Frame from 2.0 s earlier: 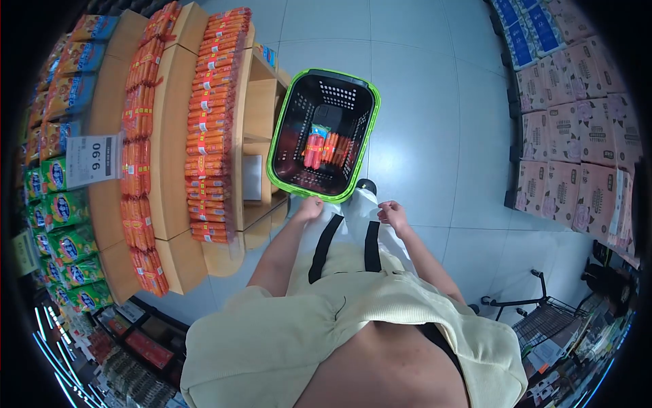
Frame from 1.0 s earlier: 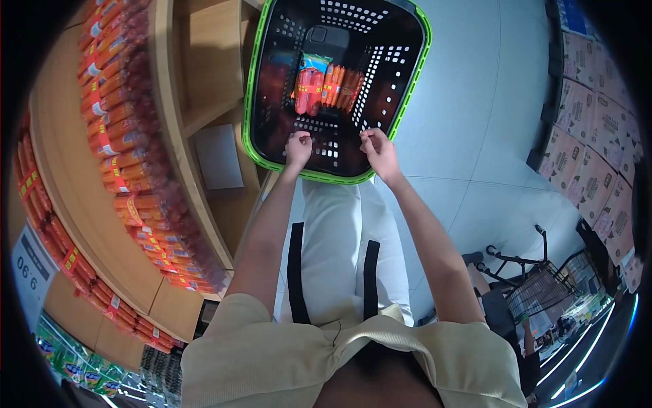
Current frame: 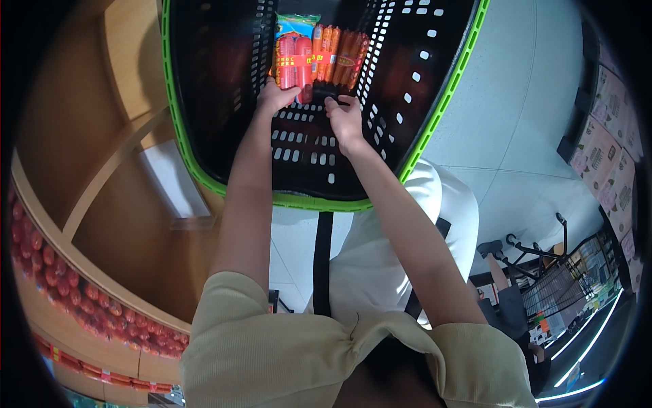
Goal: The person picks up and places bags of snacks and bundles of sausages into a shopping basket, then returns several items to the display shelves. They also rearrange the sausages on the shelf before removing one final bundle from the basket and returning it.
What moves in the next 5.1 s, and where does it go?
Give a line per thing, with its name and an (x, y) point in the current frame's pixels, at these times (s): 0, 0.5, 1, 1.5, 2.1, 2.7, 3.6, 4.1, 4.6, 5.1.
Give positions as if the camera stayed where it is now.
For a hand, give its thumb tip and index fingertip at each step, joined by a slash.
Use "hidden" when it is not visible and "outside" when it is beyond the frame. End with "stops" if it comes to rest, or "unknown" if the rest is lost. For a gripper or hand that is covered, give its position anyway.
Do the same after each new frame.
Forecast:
twin pack of thick red sausages: (294, 65) (329, 147) (343, 220) (351, 310) (327, 318) (271, 312) (248, 294) (228, 270) (210, 246) (203, 242)
left hand: (297, 89)/(276, 82) (316, 176)/(318, 161) (332, 247)/(312, 228) (349, 337)/(345, 320) (326, 341)/(324, 336) (274, 332)/(272, 329) (251, 318)/(251, 311) (208, 278)/(205, 271) (211, 264)/(210, 258) (200, 268)/(200, 261)
right hand: (327, 99)/(340, 99) (348, 141)/(339, 159) (350, 230)/(330, 222) (351, 328)/(350, 311) (333, 324)/(326, 313) (276, 318)/(275, 310) (254, 318)/(258, 303) (212, 271)/(215, 262) (218, 278)/(220, 269) (222, 285)/(227, 277)

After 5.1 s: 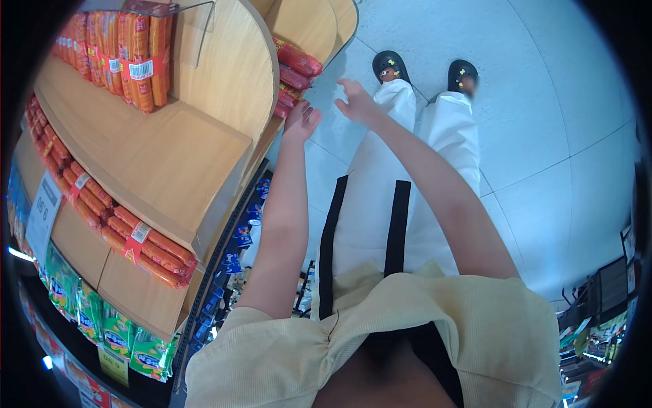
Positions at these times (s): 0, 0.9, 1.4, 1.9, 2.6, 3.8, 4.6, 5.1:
left hand: (305, 101)/(309, 102) (375, 184)/(370, 170) outside outside outside unknown
right hand: (338, 101)/(338, 81) (563, 197)/(559, 201) (602, 71)/(600, 71) unknown

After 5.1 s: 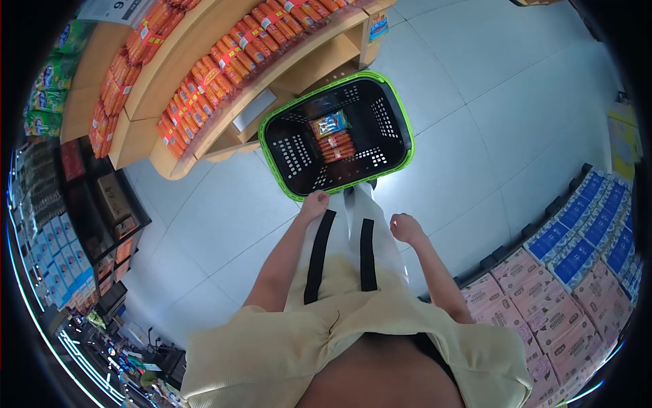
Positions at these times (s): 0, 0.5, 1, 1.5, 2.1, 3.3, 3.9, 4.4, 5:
bundle of orange sausages with red band: (338, 153) (338, 153) (338, 153) (348, 148) (345, 150) (336, 151) (334, 180) (300, 292) (225, 289)
left hand: (328, 197)/(327, 197) (328, 159)/(327, 161) (332, 159)/(323, 158) (331, 159)/(332, 161) (333, 162)/(326, 158) (342, 162)/(341, 167) (327, 219)/(323, 219) (275, 304)/(276, 299) (208, 288)/(219, 274)
right hand: (394, 227)/(388, 227) (360, 143)/(360, 145) (359, 146)/(362, 146) (364, 142)/(367, 145) (374, 151)/(376, 149) (355, 143)/(350, 154) (340, 169)/(331, 169) (311, 292)/(304, 278) (220, 286)/(226, 274)

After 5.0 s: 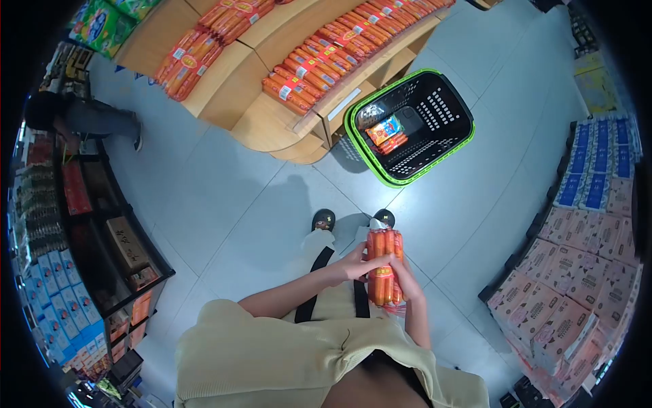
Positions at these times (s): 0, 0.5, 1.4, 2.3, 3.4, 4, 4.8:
bundle of orange sausages with red band: (385, 268) (269, 200) (273, 115) (273, 112) (271, 110) (268, 105) (272, 109)
left hand: (385, 255)/(375, 249) (242, 180)/(258, 181) (264, 89)/(265, 101) (255, 92)/(264, 102) (287, 96)/(291, 102) (286, 108)/(281, 104) (292, 121)/(268, 110)
right hand: (395, 253)/(386, 243) (258, 231)/(276, 194) (294, 117)/(292, 117) (302, 101)/(300, 102) (293, 111)/(297, 102) (293, 104)/(293, 99) (295, 112)/(301, 107)

